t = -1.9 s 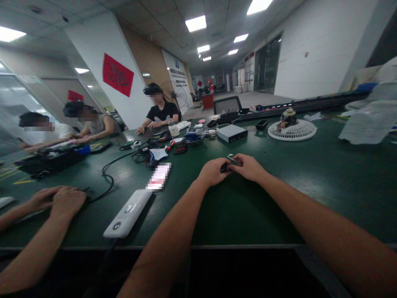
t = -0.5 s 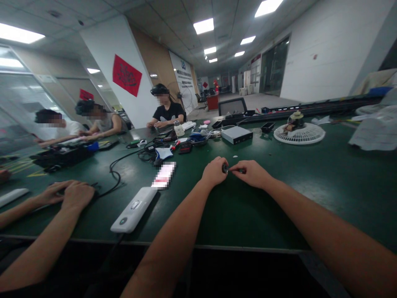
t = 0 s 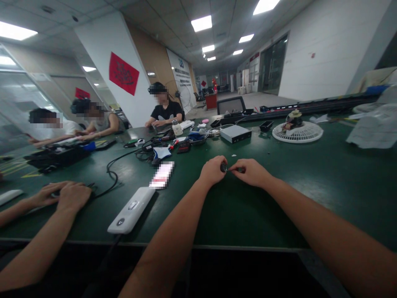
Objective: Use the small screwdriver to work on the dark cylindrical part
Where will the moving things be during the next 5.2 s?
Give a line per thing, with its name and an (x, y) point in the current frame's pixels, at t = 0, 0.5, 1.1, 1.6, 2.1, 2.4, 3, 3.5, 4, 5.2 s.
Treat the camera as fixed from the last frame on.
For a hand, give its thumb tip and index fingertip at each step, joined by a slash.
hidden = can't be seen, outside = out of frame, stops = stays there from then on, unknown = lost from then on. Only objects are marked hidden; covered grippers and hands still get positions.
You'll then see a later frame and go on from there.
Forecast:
small screwdriver: (236, 170) (237, 168) (238, 169) (238, 169) (238, 170) (238, 171) (241, 163) (245, 162) (242, 161) (241, 162)
left hand: (224, 170)/(227, 166) (225, 170)/(226, 165) (226, 170)/(226, 165) (227, 170)/(228, 164) (227, 170)/(229, 167) (228, 172)/(229, 167) (227, 169)/(227, 163) (231, 167)/(227, 160) (236, 176)/(233, 168) (236, 177)/(235, 168)
right hand: (234, 172)/(229, 171) (235, 170)/(229, 169) (235, 172)/(230, 172) (235, 171)/(229, 170) (236, 172)/(232, 172) (235, 172)/(231, 174) (238, 167)/(236, 168) (241, 171)/(245, 171) (236, 167)/(234, 168) (235, 169)/(238, 171)

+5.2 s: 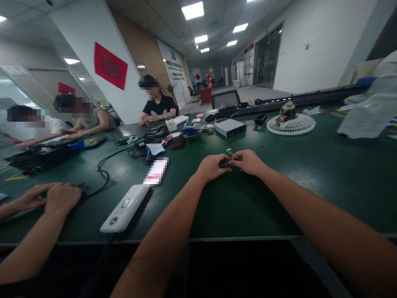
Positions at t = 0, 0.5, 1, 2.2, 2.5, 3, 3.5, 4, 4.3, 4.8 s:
left hand: (230, 171)/(229, 162) (230, 170)/(228, 161) (230, 170)/(230, 160) (221, 164)/(222, 158) (221, 163)/(222, 158) (220, 162)/(221, 157) (221, 164)/(224, 160) (220, 164)/(225, 161) (220, 164)/(223, 158) (219, 163)/(220, 157)
right hand: (229, 163)/(232, 165) (230, 162)/(231, 163) (227, 162)/(233, 162) (232, 165)/(225, 162) (230, 163)/(223, 160) (231, 164)/(225, 162) (231, 165)/(225, 164) (228, 165)/(223, 163) (228, 163)/(225, 162) (228, 163)/(227, 164)

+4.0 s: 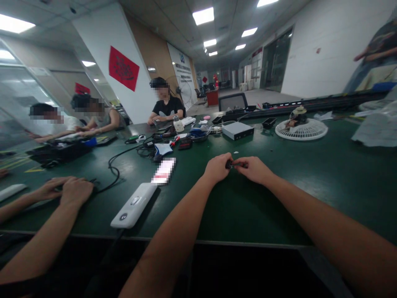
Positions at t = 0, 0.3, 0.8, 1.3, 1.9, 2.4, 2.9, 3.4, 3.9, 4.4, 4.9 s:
small screwdriver: (240, 165) (240, 163) (241, 161) (240, 161) (246, 154) (245, 155) (243, 158) (241, 159) (239, 164) stops
left hand: (228, 167)/(233, 163) (228, 166)/(231, 160) (227, 165)/(227, 159) (231, 163)/(227, 158) (237, 168)/(234, 159) (238, 171)/(235, 163) (237, 171)/(237, 163) (227, 164)/(225, 159) (225, 163)/(226, 160) stops
right hand: (237, 167)/(231, 165) (236, 166)/(233, 164) (237, 166)/(235, 166) (238, 168)/(237, 168) (240, 162)/(237, 160) (239, 163)/(238, 161) (238, 164)/(240, 163) (239, 162)/(237, 158) (238, 167)/(233, 165) stops

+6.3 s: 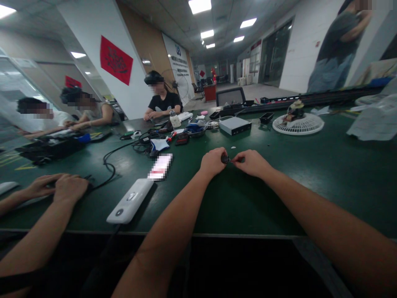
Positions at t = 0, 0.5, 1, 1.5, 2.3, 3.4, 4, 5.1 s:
small screwdriver: (237, 161) (237, 160) (237, 157) (238, 161) (237, 160) (237, 158) (234, 161) (239, 151)

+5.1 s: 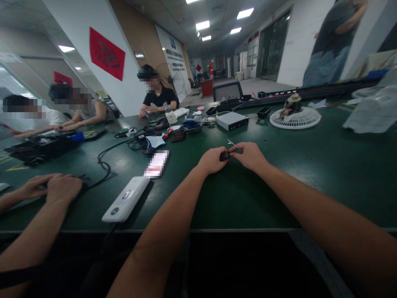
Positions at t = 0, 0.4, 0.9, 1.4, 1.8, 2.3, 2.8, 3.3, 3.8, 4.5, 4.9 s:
small screwdriver: (236, 147) (237, 147) (235, 149) (233, 153) stops
left hand: (227, 160)/(228, 157) (228, 160)/(229, 155) (224, 156)/(226, 152) (219, 154)/(221, 153) stops

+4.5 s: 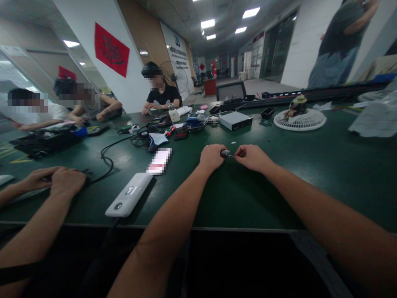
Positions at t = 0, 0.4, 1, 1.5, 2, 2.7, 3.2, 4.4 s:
small screwdriver: (238, 155) (237, 153) (236, 155) (239, 150) (238, 150) (242, 147) (238, 150) (235, 155)
left hand: (222, 155)/(227, 153) (222, 155)/(226, 152) (222, 155)/(226, 153) (226, 152)/(221, 152) (224, 155)/(221, 152) (233, 160)/(231, 152) (230, 158)/(230, 151) (222, 155)/(223, 150)
right hand: (236, 158)/(235, 158) (235, 156)/(235, 156) (234, 158)/(233, 159) (236, 156)/(236, 155) (235, 156)/(234, 154) (236, 153)/(236, 153) (233, 154)/(237, 154) (233, 158)/(227, 156)

